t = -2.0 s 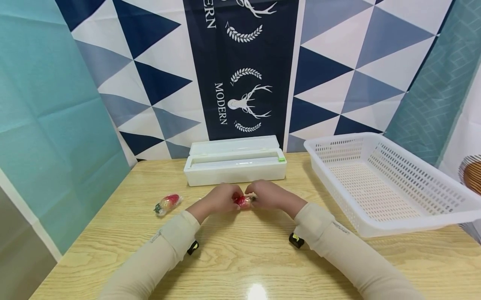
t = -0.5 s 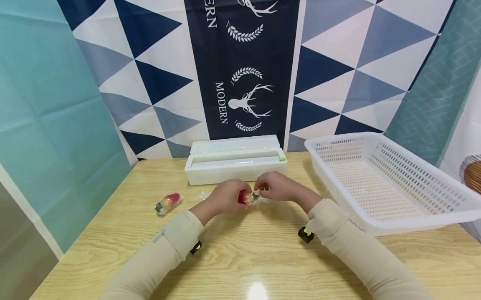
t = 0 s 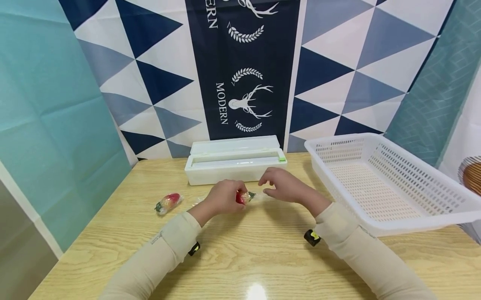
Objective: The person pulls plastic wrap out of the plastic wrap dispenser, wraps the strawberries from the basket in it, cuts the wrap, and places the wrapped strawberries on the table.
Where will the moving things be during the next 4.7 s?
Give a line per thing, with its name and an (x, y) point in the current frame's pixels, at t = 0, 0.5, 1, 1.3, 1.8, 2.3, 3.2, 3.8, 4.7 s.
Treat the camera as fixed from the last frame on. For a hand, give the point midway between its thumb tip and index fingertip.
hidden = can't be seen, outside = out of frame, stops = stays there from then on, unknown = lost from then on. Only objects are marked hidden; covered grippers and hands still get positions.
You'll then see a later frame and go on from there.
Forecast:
red and cream strawberry in plastic wrap: (243, 197) (248, 191) (250, 182) (251, 178) (252, 175) (249, 182) (256, 178) stops
left hand: (253, 201) (258, 194) (261, 184) (262, 179) (262, 176) (259, 181) (254, 177) (257, 177) (260, 176)
right hand: (269, 190) (271, 188) (268, 179) (265, 174) (265, 171) (265, 174) (270, 176) stops

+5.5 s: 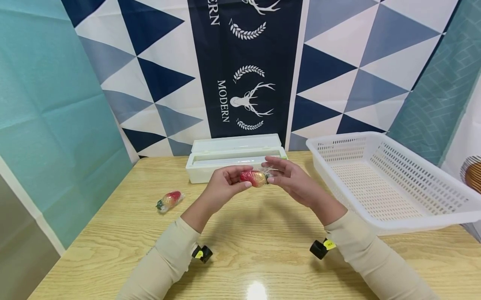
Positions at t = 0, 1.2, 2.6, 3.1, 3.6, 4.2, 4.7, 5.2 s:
red and cream strawberry in plastic wrap: (254, 178) (253, 173) (247, 182) (239, 191) (227, 201) (196, 211) (176, 212) hidden
left hand: (260, 176) (258, 171) (259, 183) (250, 192) (237, 203) (205, 214) (182, 215) unknown
right hand: (275, 169) (273, 170) (273, 176) (272, 190) (274, 196) (272, 201) (274, 201) unknown

